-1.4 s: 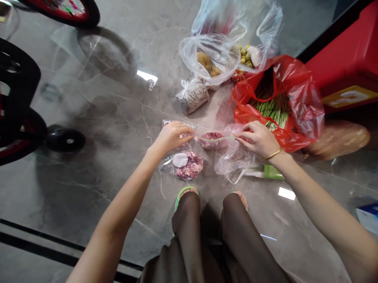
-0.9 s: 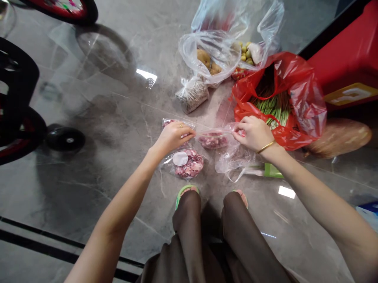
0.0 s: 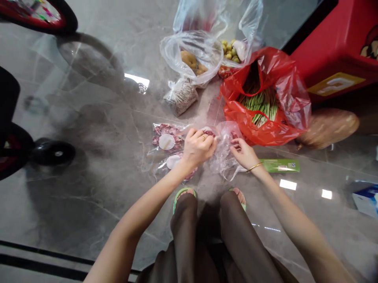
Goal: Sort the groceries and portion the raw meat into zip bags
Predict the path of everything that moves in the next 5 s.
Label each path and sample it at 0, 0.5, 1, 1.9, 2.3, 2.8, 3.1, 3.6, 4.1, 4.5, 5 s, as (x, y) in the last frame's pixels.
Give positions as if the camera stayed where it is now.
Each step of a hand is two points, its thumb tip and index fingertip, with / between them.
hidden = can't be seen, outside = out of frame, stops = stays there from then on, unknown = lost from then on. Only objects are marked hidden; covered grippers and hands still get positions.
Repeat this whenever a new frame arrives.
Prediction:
clear zip bag of raw meat: (209, 134) (206, 133) (219, 134) (214, 141) (213, 140) (209, 142) (205, 143) (199, 141) (194, 142) (190, 144) hidden
zip bag of raw meat with white label: (175, 165) (175, 165) (175, 165) (175, 165) (175, 165) (175, 165) (175, 165) (175, 165) (175, 165) (164, 172) (179, 154)
left hand: (215, 139)/(210, 144) (217, 138)/(212, 148) (222, 136)/(224, 132) (218, 136)/(217, 136) (217, 136)/(212, 136) (211, 140)/(209, 138) (204, 136)/(202, 136) (196, 133)/(183, 135) (165, 153)/(156, 154) (172, 158)/(173, 172) (175, 144)/(186, 146)
right hand: (229, 147)/(229, 144) (220, 145)/(219, 136) (221, 141)/(220, 138) (223, 137)/(222, 137) (225, 137)/(222, 139) (214, 138)/(218, 137) (214, 136)/(218, 138) (213, 136)/(220, 138) (197, 138)/(199, 127) (190, 137)/(205, 145) (195, 135)/(206, 151)

